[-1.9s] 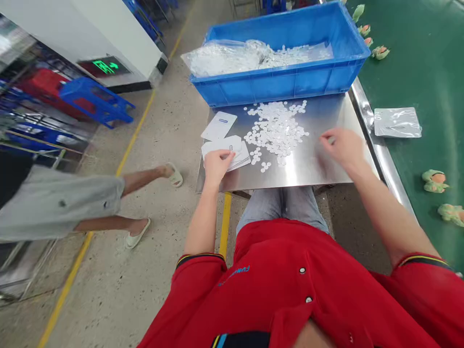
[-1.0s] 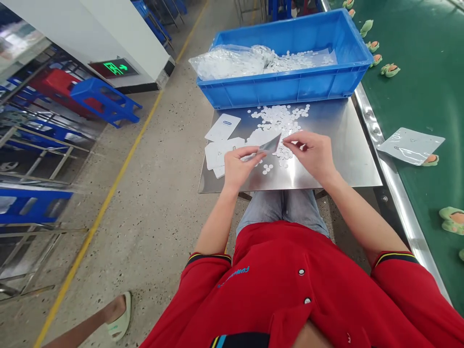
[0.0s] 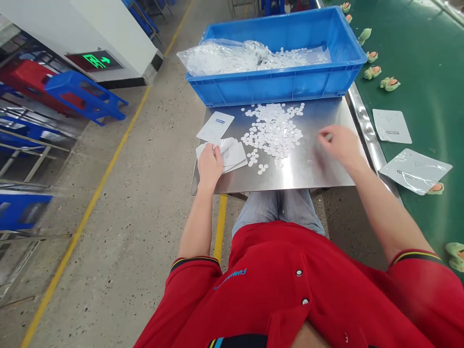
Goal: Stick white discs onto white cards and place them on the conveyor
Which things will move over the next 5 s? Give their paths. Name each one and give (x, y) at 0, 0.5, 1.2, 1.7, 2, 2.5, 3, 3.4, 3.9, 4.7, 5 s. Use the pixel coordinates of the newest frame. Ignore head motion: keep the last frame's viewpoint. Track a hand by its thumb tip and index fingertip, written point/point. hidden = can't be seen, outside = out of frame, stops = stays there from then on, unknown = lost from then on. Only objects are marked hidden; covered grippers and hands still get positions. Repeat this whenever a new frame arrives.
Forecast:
white card pouch: (227, 150) (221, 139) (268, 150) (271, 148) (364, 105) (457, 183) (457, 183) (457, 183) (457, 183) hidden hidden
white card pouch: hidden hidden hidden hidden hidden (226, 153) (236, 145) (274, 157) (288, 151) (410, 148) (410, 148)
white card pouch: hidden hidden hidden hidden hidden hidden hidden hidden hidden (226, 154) (226, 144)
left hand: (218, 147)/(220, 152) (222, 143)/(223, 148) (266, 154)/(262, 154) (271, 152)/(266, 153) (250, 155)/(243, 143) (218, 148)/(220, 157) (236, 147)/(235, 152) (270, 162)/(264, 168) (282, 162)/(276, 156) (223, 155)/(224, 159) (224, 151)/(227, 155)
right hand: (321, 136)/(320, 136) (309, 128)/(305, 131) (281, 141)/(278, 145) (285, 143)/(283, 135) (388, 99)/(376, 95) (311, 149)/(306, 144) (306, 186)/(306, 175) (308, 171)/(302, 172) (306, 149)/(303, 144) (296, 146)/(296, 146) (298, 147)/(299, 149)

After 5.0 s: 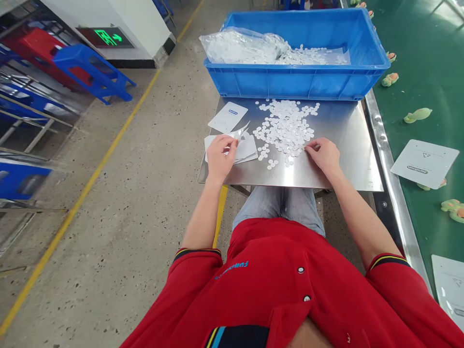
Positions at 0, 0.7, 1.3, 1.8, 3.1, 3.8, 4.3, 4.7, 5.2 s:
white card pouch: (238, 135) (268, 143) (241, 141) (236, 142) (236, 142) (236, 142) (236, 142) (236, 142) (232, 143)
left hand: (234, 142)/(237, 147) (262, 148)/(261, 152) (248, 150)/(247, 153) (241, 158)/(246, 157) (326, 148)/(322, 151) (320, 145)/(316, 147) (323, 149)/(322, 154) (306, 158)/(311, 159) (235, 150)/(233, 148)
right hand: (307, 148)/(307, 149) (288, 145)/(288, 147) (279, 169)/(276, 164) (297, 186)/(291, 186) (324, 155)/(323, 156) (338, 157)/(332, 156) (340, 150)/(331, 148) (339, 153)/(331, 149) (323, 156)/(318, 155)

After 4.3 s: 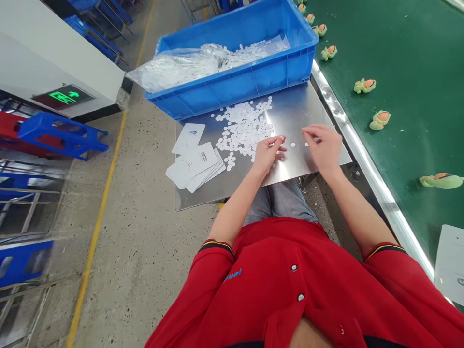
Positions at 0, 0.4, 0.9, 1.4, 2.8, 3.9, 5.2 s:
white card pouch: (201, 159) (201, 159) (200, 162) (204, 149) (378, 111) (399, 137) hidden
white card pouch: hidden hidden hidden hidden (204, 161) (197, 146) (397, 118)
left hand: (287, 139)/(289, 144) (275, 152)/(282, 152) (207, 167)/(206, 166) (200, 160)/(201, 151) (206, 167)/(204, 169) (203, 160)/(203, 160) (210, 171)/(208, 170)
right hand: (302, 135)/(295, 135) (303, 138)/(297, 136) (288, 146)/(285, 146) (252, 158)/(247, 163) (377, 125)/(389, 131) (291, 163)/(285, 164) (398, 125)/(406, 133)

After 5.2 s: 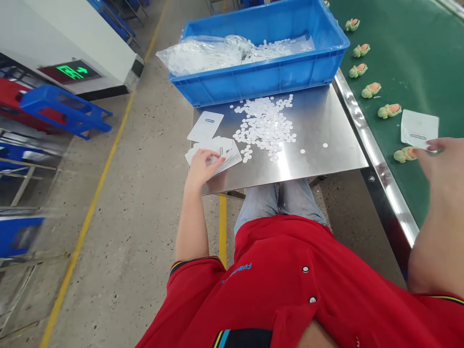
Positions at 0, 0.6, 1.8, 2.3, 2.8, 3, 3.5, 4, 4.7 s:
white card pouch: (419, 128) (434, 124) (434, 124) (434, 124) hidden hidden hidden hidden hidden
white card pouch: (221, 151) (222, 150) (429, 97) (462, 139) (462, 139) (462, 139) hidden hidden hidden
white card pouch: hidden hidden (219, 152) (217, 150) (248, 141) (267, 151) (396, 68) (382, 114) (382, 114)
white card pouch: hidden hidden hidden hidden hidden hidden hidden (212, 150) (212, 129)
left hand: (223, 159)/(221, 159) (216, 156)/(216, 162) (224, 161)/(219, 161) (220, 160)/(222, 159) (240, 158)/(239, 160) (258, 163)/(255, 164) (230, 158)/(224, 151) (219, 158)/(219, 158) (217, 151)/(216, 152)
right hand: (417, 135)/(422, 144) (322, 180)/(315, 175) (415, 109)/(410, 117) (297, 169)/(295, 158) (300, 162)/(294, 163) (288, 152)/(280, 155) (403, 84)/(394, 78) (314, 111)/(310, 110) (286, 112)/(288, 110)

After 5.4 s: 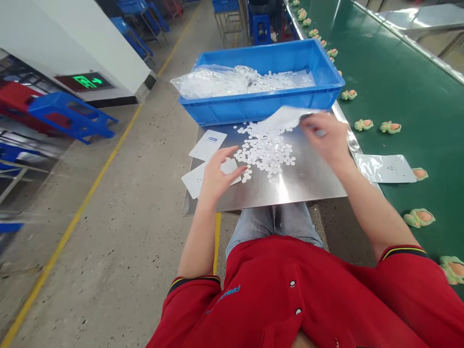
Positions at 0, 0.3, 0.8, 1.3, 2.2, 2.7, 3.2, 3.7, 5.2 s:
white card pouch: (283, 120) (384, 113) (408, 112) stops
white card pouch: hidden hidden (218, 169) (241, 152) (275, 162) (355, 103) (393, 129) stops
left hand: (246, 166)/(239, 151) (224, 174)/(219, 175) (210, 169)/(214, 173) (238, 163)/(238, 165) (268, 157)/(267, 166) (260, 153)/(259, 155) (281, 161)/(278, 147) (300, 173)/(302, 173) (301, 154)/(294, 157)
right hand: (305, 126)/(296, 128) (374, 120)/(376, 126) (289, 146)/(287, 146) (298, 140)/(297, 142) (289, 154)/(286, 154) (372, 105)/(364, 104) (301, 148)/(300, 145) (318, 152)/(315, 153) (294, 158)/(293, 157)

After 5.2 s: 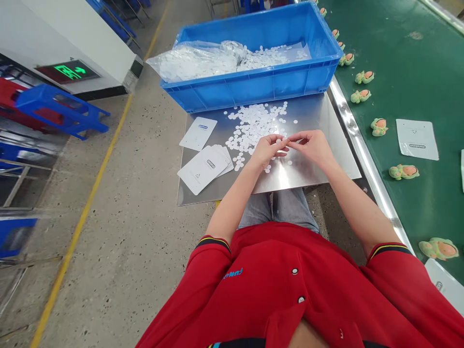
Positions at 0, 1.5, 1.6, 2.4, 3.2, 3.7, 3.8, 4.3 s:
white card pouch: (202, 169) (202, 169) (202, 169) (202, 169) (202, 169) (202, 169) (202, 169) (212, 161)
small white disc: hidden hidden hidden (313, 132) (312, 129) (317, 137) (316, 138) (319, 141)
left hand: (294, 139)/(286, 143) (312, 136)/(307, 141) (314, 128)/(310, 136) unknown
right hand: (286, 143)/(286, 143) (305, 141)/(303, 137) (309, 134)/(305, 133) (316, 135)/(315, 136) (314, 130)/(312, 131) (319, 138)/(317, 138) (318, 138)/(317, 138) (320, 140)/(320, 141)

